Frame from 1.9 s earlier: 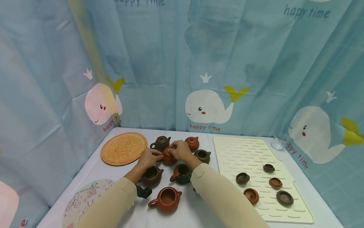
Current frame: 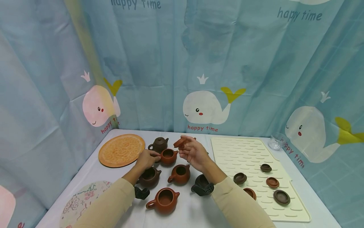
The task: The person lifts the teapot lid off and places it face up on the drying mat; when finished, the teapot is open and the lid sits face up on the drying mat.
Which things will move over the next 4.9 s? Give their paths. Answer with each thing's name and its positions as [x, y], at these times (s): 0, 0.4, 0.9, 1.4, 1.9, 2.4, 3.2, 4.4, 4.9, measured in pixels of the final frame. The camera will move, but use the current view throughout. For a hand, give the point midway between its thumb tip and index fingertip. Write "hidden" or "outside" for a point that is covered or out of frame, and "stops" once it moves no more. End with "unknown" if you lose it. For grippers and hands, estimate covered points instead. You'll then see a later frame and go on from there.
red clay teapot lid: [179, 143] [180, 144] [189, 143] [202, 144] [217, 143] [229, 148] [235, 160] [235, 165] [235, 163]
right hand: [179, 140] [178, 142] [184, 143] [197, 145] [214, 143] [226, 149] [232, 161] [232, 161] [234, 153]

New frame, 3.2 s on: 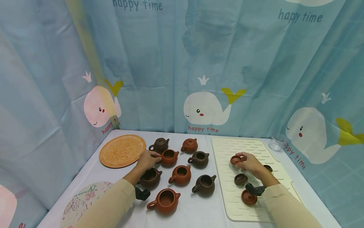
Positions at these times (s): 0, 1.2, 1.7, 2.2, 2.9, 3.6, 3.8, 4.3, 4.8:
left hand: [156, 159] [157, 159] [158, 153] [165, 147] [175, 143] [180, 146] stops
right hand: [233, 162] [233, 162] [235, 154] [230, 145] [204, 135] [191, 139] [189, 140] [187, 140] [185, 141]

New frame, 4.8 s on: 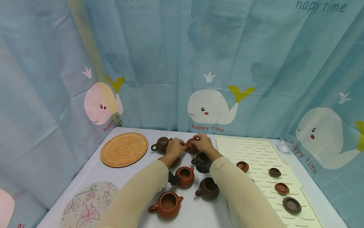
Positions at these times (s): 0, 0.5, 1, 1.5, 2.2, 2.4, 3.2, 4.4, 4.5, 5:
small red clay teapot lid: [192, 141] [192, 141] [193, 136] [200, 132] [211, 131] [213, 133] [228, 138] [276, 147] [276, 149] [269, 156]
right hand: [189, 141] [190, 141] [192, 136] [198, 133] [209, 130] [210, 129] [223, 138] [272, 147] [271, 149] [265, 157]

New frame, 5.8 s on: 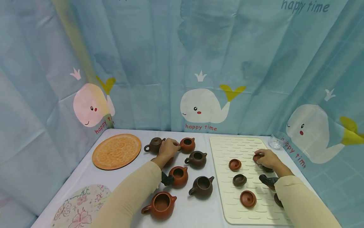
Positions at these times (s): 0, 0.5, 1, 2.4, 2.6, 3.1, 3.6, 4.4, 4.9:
left hand: [176, 147] [176, 147] [176, 147] [147, 132] [144, 133] [142, 138] [143, 143] [143, 144] [143, 146]
right hand: [255, 159] [256, 157] [258, 153] [254, 128] [246, 124] [217, 119] [188, 126] [162, 137] [157, 140]

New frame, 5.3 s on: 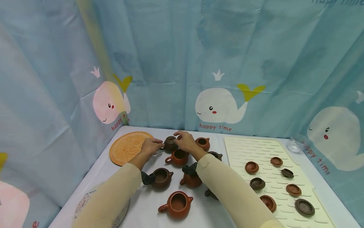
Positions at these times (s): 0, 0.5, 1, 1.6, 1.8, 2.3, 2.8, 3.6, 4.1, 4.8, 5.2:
dark brown teapot lid: [171, 139] [171, 139] [171, 139] [169, 140] [168, 140] [169, 140] [170, 136] [187, 133] [203, 132] [222, 132] [238, 130]
right hand: [170, 138] [167, 138] [165, 140] [166, 141] [165, 141] [165, 140] [169, 135] [187, 135] [203, 130] [220, 132] [235, 131]

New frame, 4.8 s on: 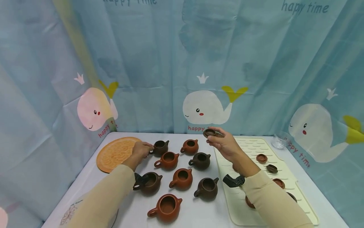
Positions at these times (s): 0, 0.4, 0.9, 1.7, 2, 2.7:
dark brown teapot lid: [209, 133] [223, 130] [233, 135] [236, 148] [235, 151] [236, 153]
right hand: [206, 133] [220, 131] [230, 135] [233, 149] [232, 152] [234, 153]

